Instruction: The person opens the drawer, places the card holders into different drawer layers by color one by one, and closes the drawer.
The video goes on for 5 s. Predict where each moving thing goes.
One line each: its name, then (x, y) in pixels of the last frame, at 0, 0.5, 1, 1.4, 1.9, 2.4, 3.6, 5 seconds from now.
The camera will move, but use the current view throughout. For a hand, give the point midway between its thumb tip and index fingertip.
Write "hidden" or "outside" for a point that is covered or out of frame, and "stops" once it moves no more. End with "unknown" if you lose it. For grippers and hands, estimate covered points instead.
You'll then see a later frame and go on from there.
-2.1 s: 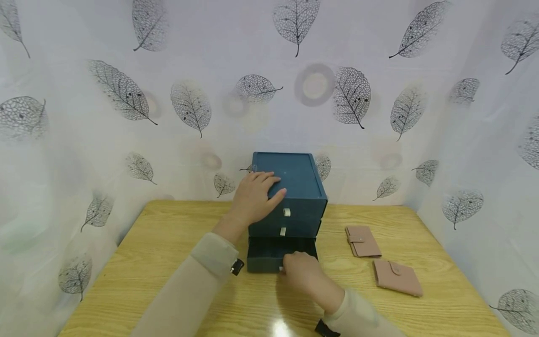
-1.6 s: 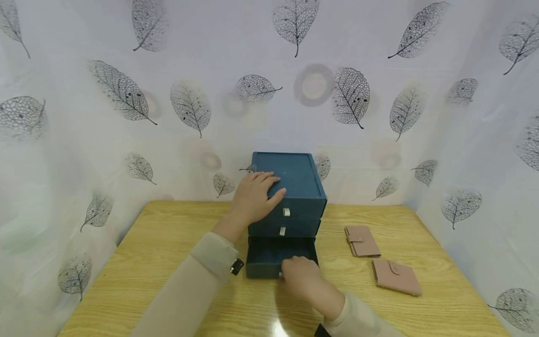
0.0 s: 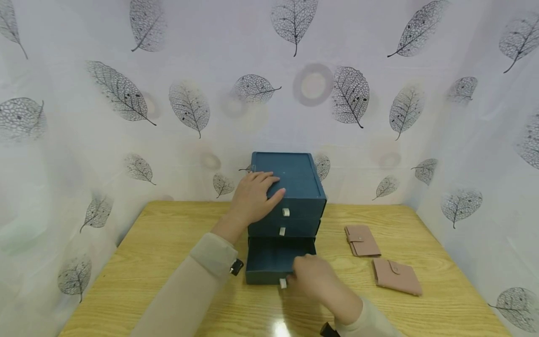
right hand: (295, 283) (308, 272) (322, 261) (331, 245) (342, 229) (349, 224) (356, 232) (354, 230)

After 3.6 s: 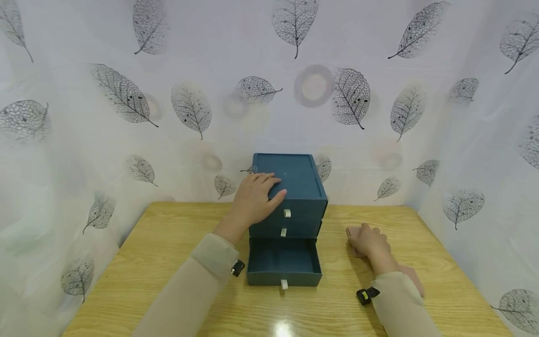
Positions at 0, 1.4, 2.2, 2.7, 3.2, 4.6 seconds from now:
pink card holder: (360, 238) (360, 236) (359, 225) (358, 213) (357, 201) (334, 216)
right hand: (357, 233) (356, 231) (359, 220) (360, 207) (357, 199) (338, 208)

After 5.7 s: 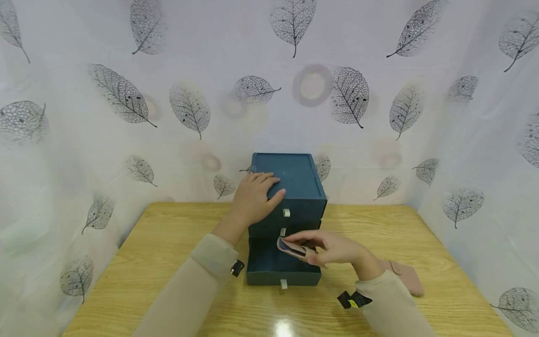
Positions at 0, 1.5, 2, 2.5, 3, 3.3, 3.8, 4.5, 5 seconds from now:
pink card holder: (296, 250) (287, 260) stops
right hand: (295, 249) (287, 257) (290, 255) (298, 254) (316, 255) (326, 255) (347, 254) (366, 259) (376, 266)

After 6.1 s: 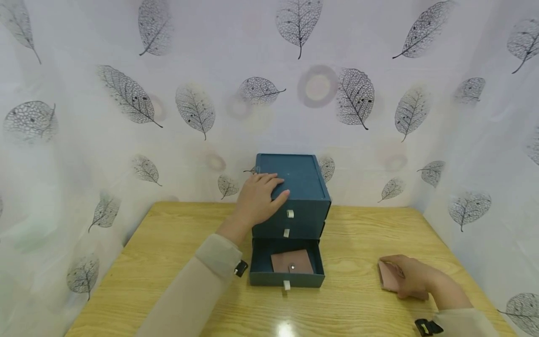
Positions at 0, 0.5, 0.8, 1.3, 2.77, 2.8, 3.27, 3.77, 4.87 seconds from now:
pink card holder: (398, 280) (397, 278) (396, 277) (381, 264) (357, 242) (356, 241) (344, 238) (329, 238) (303, 248)
right hand: (390, 278) (387, 277) (385, 275) (375, 264) (352, 241) (351, 240) (341, 238) (328, 238) (298, 247)

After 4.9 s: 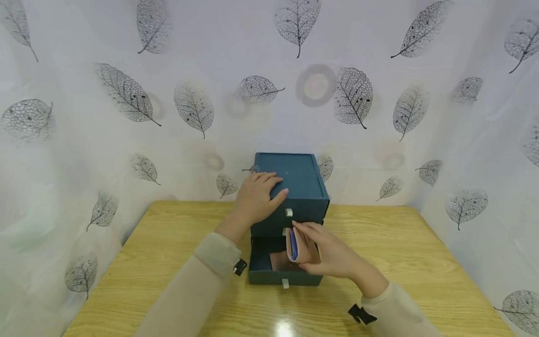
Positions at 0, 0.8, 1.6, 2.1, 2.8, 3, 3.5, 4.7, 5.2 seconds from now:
pink card holder: (302, 246) (292, 254) (287, 256) stops
right hand: (296, 246) (289, 256) (293, 259) (291, 266) (290, 274) (289, 277) (290, 285) (292, 294) (290, 290)

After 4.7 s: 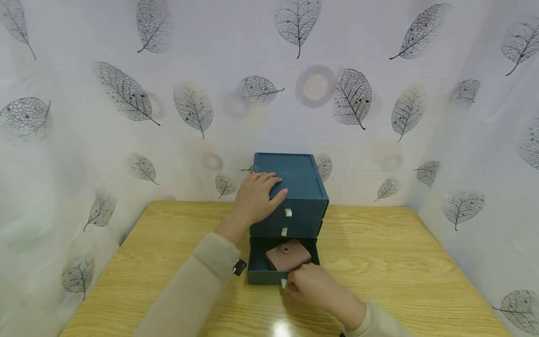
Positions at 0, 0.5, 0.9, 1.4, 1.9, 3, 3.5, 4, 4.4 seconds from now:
blue drawer with white pull tab: (284, 263) (284, 263) (283, 261) (282, 257) (281, 253) (278, 245) stops
right hand: (291, 294) (289, 290) (287, 286) (287, 277) (285, 267) (284, 255) stops

